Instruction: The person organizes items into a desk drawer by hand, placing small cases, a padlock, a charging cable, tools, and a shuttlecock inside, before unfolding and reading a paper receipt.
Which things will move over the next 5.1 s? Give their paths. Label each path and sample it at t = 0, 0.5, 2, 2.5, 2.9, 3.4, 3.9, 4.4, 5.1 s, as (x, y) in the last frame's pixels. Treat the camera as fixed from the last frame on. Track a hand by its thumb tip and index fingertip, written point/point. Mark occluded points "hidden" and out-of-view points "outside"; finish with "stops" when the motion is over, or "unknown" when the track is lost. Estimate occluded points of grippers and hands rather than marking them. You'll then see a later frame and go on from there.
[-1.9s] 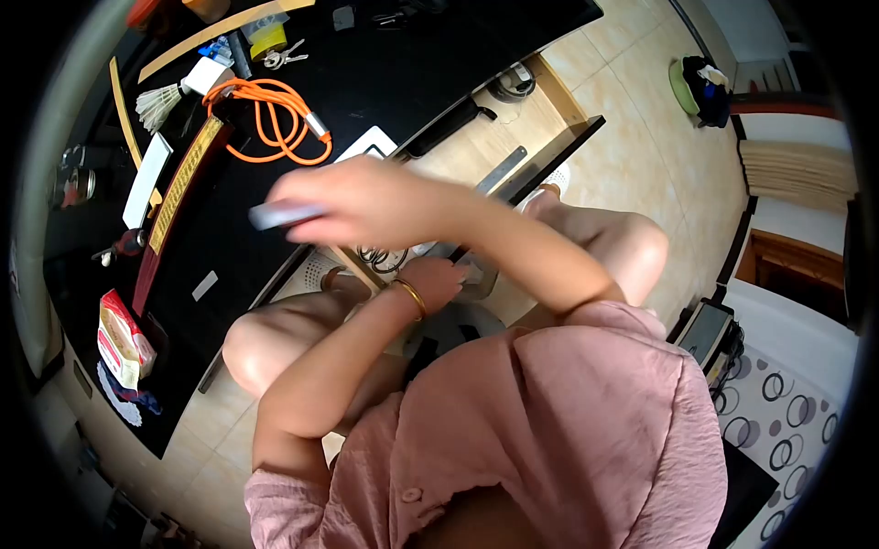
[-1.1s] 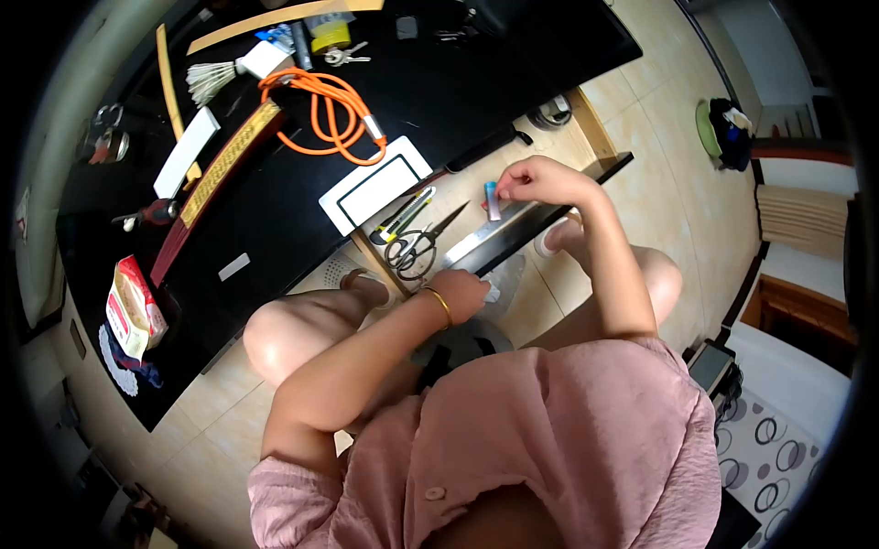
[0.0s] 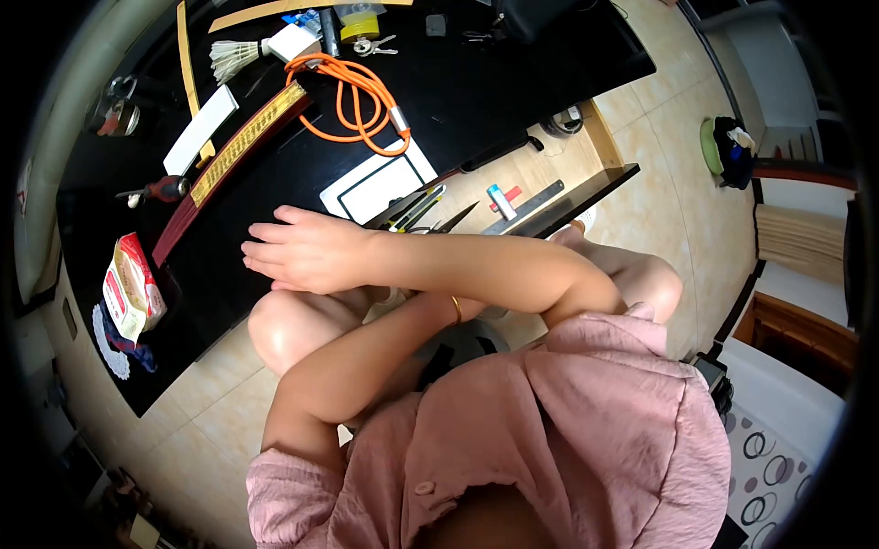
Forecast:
black zip pouch: (530, 14) (530, 14) outside outside (591, 8) (596, 158) (572, 156) (589, 147) (589, 147)
left hand: (501, 291)/(508, 279) (500, 284)/(506, 272) (486, 303)/(481, 294) stops
right hand: (276, 283)/(254, 256) (354, 261)/(334, 259) (500, 12)/outside (498, 28)/outside (571, 15)/(603, 9) (602, 147)/(591, 152) (584, 136)/(613, 143) (528, 91)/(534, 83) (597, 123)/(600, 120)

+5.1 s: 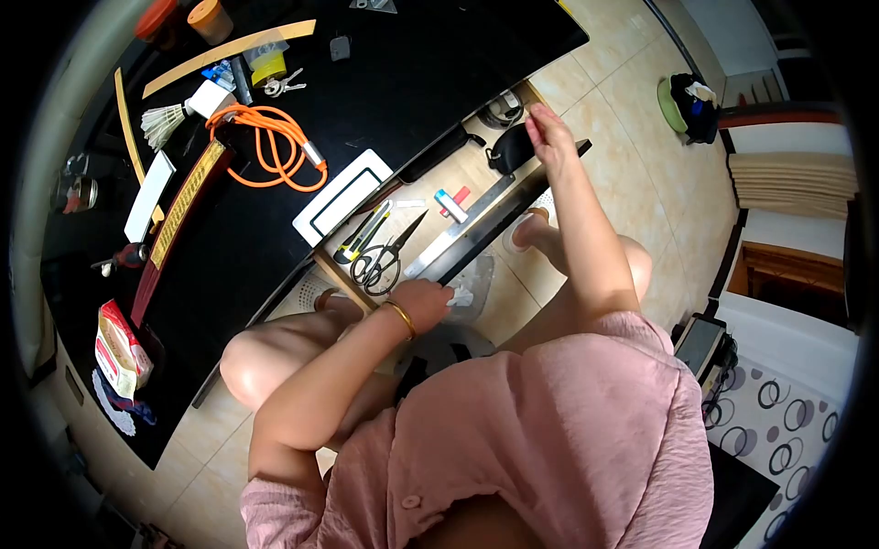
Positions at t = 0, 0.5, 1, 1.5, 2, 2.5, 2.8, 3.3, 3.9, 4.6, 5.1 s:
small dark gray square case: (339, 48) (339, 48) (338, 47) (484, 165) hidden hidden hidden hidden hidden (482, 198) (482, 198)
yellow padlock with keys: (268, 66) (268, 66) (268, 66) (268, 66) (268, 66) (268, 66) (265, 65) (296, 58) (390, 65) (514, 170) (473, 180)
clear adhesive hook: (264, 51) (264, 51) (264, 51) (264, 51) (264, 51) (264, 51) (257, 49) (277, 49) (362, 42) (520, 134) (479, 164)
right hand: (534, 106)/(537, 103) (565, 117)/(563, 111) (325, 56)/(346, 26) (495, 176)/(481, 153) (481, 150)/(483, 145) (291, 69)/(292, 59) (255, 84)/(274, 26) (292, 71)/(302, 18) (373, 80)/(388, 18) (521, 155)/(510, 145) (476, 165)/(470, 168)

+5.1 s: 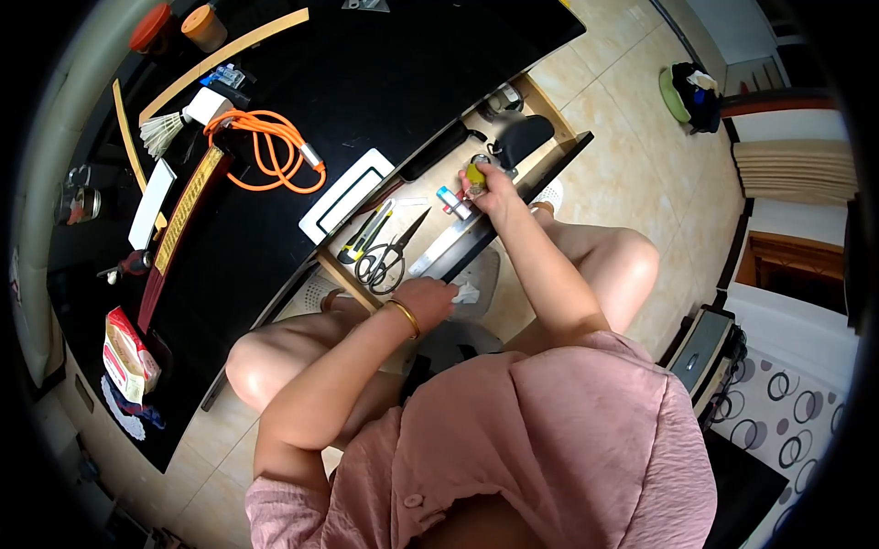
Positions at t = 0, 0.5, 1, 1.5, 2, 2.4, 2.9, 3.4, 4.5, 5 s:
yellow padlock with keys: (475, 176) (465, 173) (523, 150) hidden hidden hidden hidden hidden (527, 151) (527, 151)
clear adhesive hook: (481, 159) (462, 161) (455, 169) stops
small clear bag of hardware: outside outside outside outside outside outside (383, 3) (392, 14) stops
right hand: (478, 161)/(471, 164) (467, 165)/(488, 160) (527, 144)/(534, 139) (560, 138)/(559, 141) (538, 119)/(554, 112) (455, 5)/outside outside (363, 5)/(390, 2) outside (388, 22)/(402, 12)

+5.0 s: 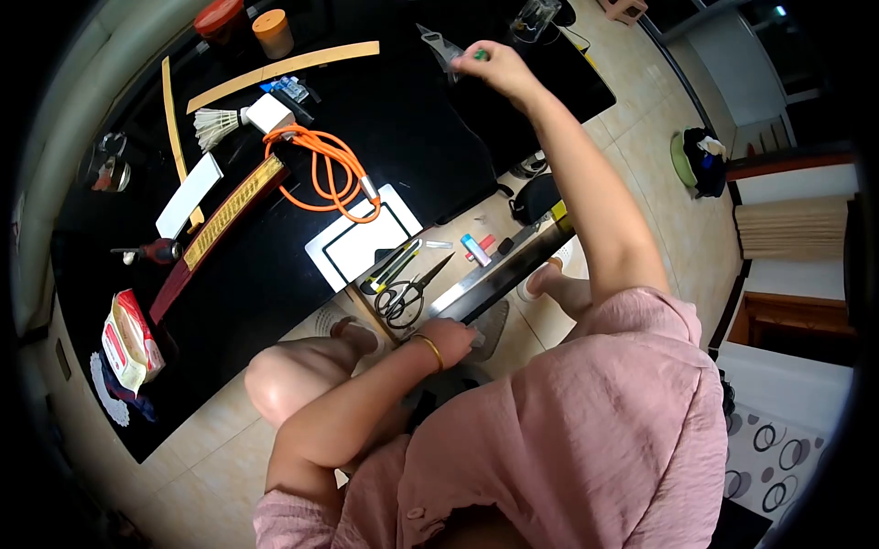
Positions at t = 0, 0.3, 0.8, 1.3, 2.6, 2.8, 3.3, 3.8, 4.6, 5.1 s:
flat metal multitool: (441, 48) (441, 48) (436, 45) (503, 76) (486, 221) hidden hidden hidden hidden hidden
small green metal piece: (481, 55) hidden hidden hidden (492, 230) hidden hidden hidden hidden hidden
small clear bag of hardware: (456, 67) (469, 61) (485, 79) (503, 103) hidden hidden hidden hidden hidden hidden
white charger with orange cable: (321, 167) (321, 167) (321, 167) (321, 167) (321, 167) (321, 167) (313, 159) (345, 106) (511, 299) (515, 310)
right hand: (452, 74)/(463, 66) (472, 38)/(478, 48) (434, 66)/(460, 54) (505, 88)/(502, 82) (516, 178)/(511, 163) (390, 185)/(387, 151) (312, 146)/(329, 124) (353, 82)/(368, 67) (522, 295)/(519, 275) (507, 306)/(500, 287)

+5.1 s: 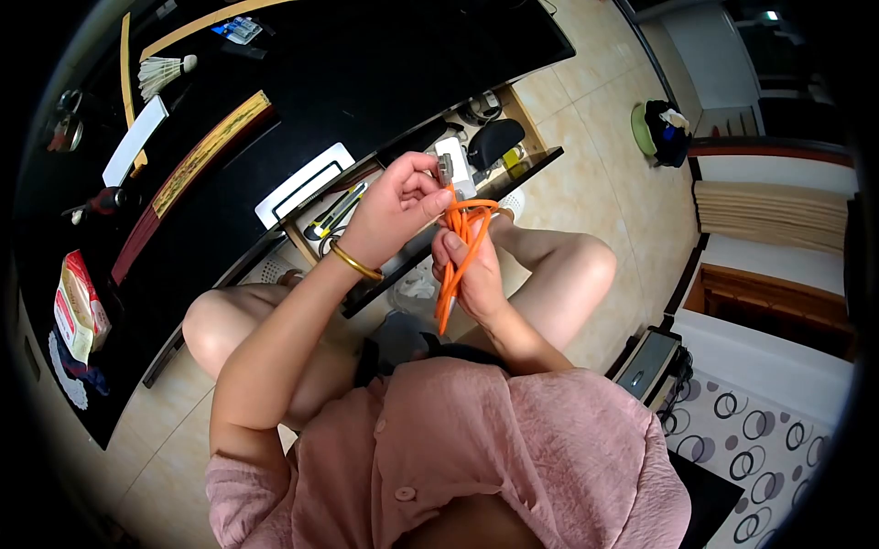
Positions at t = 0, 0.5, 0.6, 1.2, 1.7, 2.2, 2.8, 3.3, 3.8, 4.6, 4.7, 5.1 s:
white charger with orange cable: (461, 240) (445, 240) (441, 241) (449, 239) (447, 239) (437, 228) (426, 238) (422, 244) (428, 246) (431, 240) (430, 241) (439, 248)
left hand: (446, 198)/(444, 175) (439, 187)/(444, 174) (441, 191)/(445, 175) (451, 213)/(454, 192) (452, 215)/(454, 198) (435, 185)/(435, 173) (429, 179)/(434, 168) (437, 190)/(438, 176) (405, 165)/(432, 170) (415, 182)/(431, 175) (416, 184)/(432, 177) (429, 194)/(435, 179)
right hand: (452, 233)/(445, 215) (444, 235)/(443, 210) (443, 236)/(444, 215) (447, 230)/(455, 208) (443, 231)/(452, 210) (444, 229)/(450, 212) (429, 246)/(440, 220) (434, 238)/(435, 229) (441, 236)/(434, 224) (441, 231)/(436, 222) (441, 232)/(437, 221) (458, 223)/(438, 230)

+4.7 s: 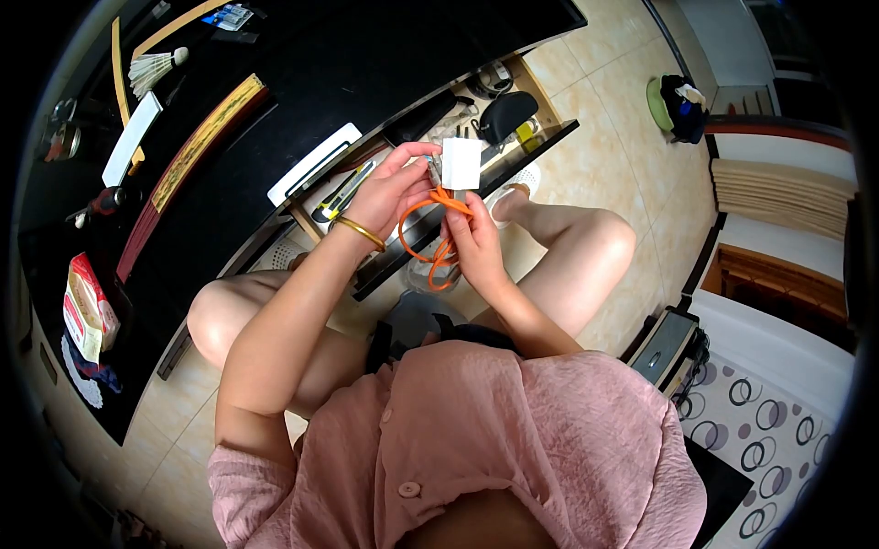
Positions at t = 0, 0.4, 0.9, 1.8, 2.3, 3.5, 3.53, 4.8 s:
white charger with orange cable: (439, 220) (449, 227) (447, 233) (418, 202) (394, 198) hidden hidden (348, 196)
red and gold folding fan: (183, 166) (183, 166) (183, 166) (183, 166) (183, 166) (179, 171) (180, 170) (328, 169)
left hand: (423, 160)/(440, 152) (437, 170)/(443, 154) (442, 175)/(442, 159) (387, 270)/(387, 267) (367, 186)/(356, 187) (405, 185)/(400, 163) (397, 193)/(391, 177) (397, 257)/(398, 252)
right hand: (451, 210)/(447, 198) (469, 200)/(448, 208) (462, 203)/(425, 207) (432, 169)/(422, 180) (401, 188)/(390, 191) (195, 180)/(185, 155) (202, 173)/(192, 146) (341, 134)/(343, 121)

